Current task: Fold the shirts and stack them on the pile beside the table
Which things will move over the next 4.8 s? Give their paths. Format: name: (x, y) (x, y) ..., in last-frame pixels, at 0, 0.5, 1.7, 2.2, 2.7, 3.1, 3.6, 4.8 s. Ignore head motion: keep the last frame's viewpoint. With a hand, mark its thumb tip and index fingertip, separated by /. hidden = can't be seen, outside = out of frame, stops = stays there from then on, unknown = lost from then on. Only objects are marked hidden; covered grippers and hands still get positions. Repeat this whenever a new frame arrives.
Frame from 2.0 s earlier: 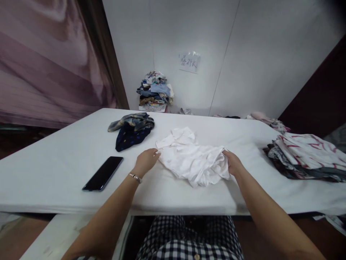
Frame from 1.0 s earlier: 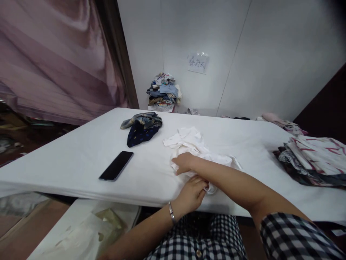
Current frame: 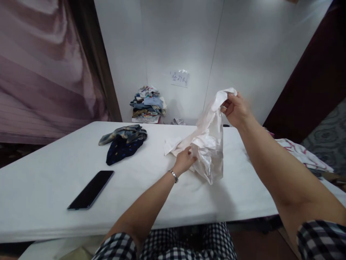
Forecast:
white shirt: (208, 142) (204, 157) (175, 144) (192, 155) (191, 163) (196, 160) (193, 166) (168, 127)
left hand: (195, 158)/(193, 150) (202, 143)/(198, 139) (170, 94)/(168, 98) (187, 132)/(184, 132) (170, 154)/(175, 149) (176, 147)/(178, 150) (188, 146)/(189, 149) (120, 64)/(130, 66)
right hand: (226, 94)/(228, 95) (208, 116)/(205, 115) (199, 157)/(192, 150) (205, 140)/(200, 141) (208, 166)/(210, 170) (217, 158)/(223, 166) (201, 159)/(198, 156) (195, 122)/(188, 116)

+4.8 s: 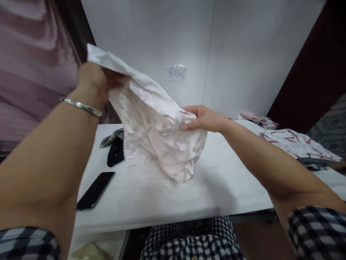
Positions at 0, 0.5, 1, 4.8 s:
white shirt: (159, 126) (177, 129) (201, 153) (186, 142)
right hand: (184, 121)/(177, 114) (200, 112)/(194, 112) (227, 151)/(226, 150) (224, 149)/(227, 149)

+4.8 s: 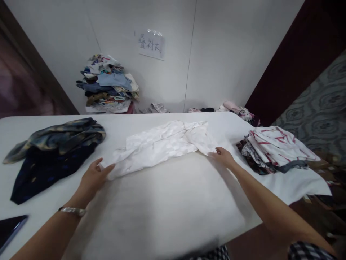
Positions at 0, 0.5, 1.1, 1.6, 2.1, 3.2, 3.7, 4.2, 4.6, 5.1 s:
white shirt: (165, 144) (172, 160) (166, 170) (163, 163) (166, 166) (169, 163) (168, 163) (170, 164) (177, 161) (185, 159)
right hand: (211, 151)/(214, 150) (238, 159)/(239, 162) (210, 166)/(205, 158) (203, 151)/(202, 149) (207, 172)/(205, 162) (217, 155)/(216, 154) (217, 147)/(215, 148) (207, 162)/(206, 151) (211, 168)/(210, 158) (210, 168)/(210, 158)

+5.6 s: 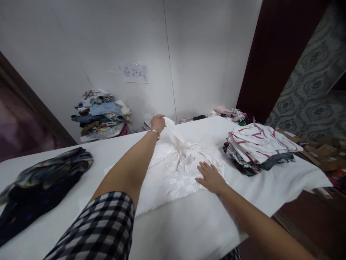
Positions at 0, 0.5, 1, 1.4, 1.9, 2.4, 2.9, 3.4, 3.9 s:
white shirt: (165, 170) (150, 179) (151, 182) (149, 182) (151, 182) (152, 185) (148, 186) (155, 182) (159, 179)
left hand: (162, 121)/(166, 117) (138, 115)/(144, 113) (105, 231)/(117, 228) (98, 225)/(113, 217) (86, 214)/(99, 207) (85, 228)/(96, 226) (88, 230)/(98, 224) (116, 189)/(121, 185) (138, 167)/(141, 161)
right hand: (196, 179)/(197, 167) (197, 179)/(197, 167) (199, 178)/(198, 170) (205, 172)/(202, 163) (206, 168)/(201, 163) (212, 181)/(207, 178) (202, 180)/(200, 173) (176, 189)/(177, 177) (175, 189)/(176, 176)

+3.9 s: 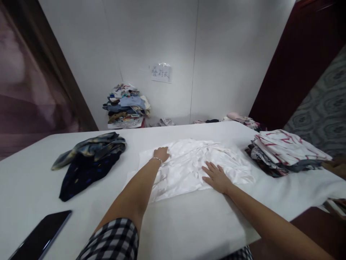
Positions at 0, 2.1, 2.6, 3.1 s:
left hand: (168, 154)/(169, 150) (148, 155)/(149, 154) (141, 142)/(142, 142) (137, 154)/(142, 152)
right hand: (203, 178)/(202, 168) (223, 122)/(220, 118) (238, 109)/(235, 107) (267, 117)/(263, 115)

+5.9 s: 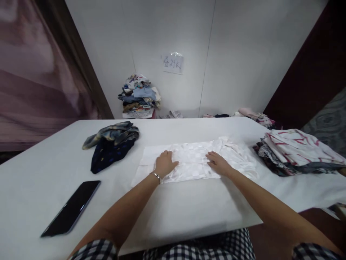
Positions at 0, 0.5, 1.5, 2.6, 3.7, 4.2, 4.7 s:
left hand: (176, 161)/(172, 154) (153, 147)/(155, 151) (149, 148)/(147, 151) (159, 158)/(158, 153) (187, 158)/(186, 152) (188, 159)/(187, 152) (185, 160)/(185, 158)
right hand: (209, 162)/(205, 156) (212, 159)/(208, 156) (226, 139)/(227, 142) (230, 135)/(227, 135) (237, 145)/(235, 145) (235, 140)/(232, 138) (222, 148)/(219, 148)

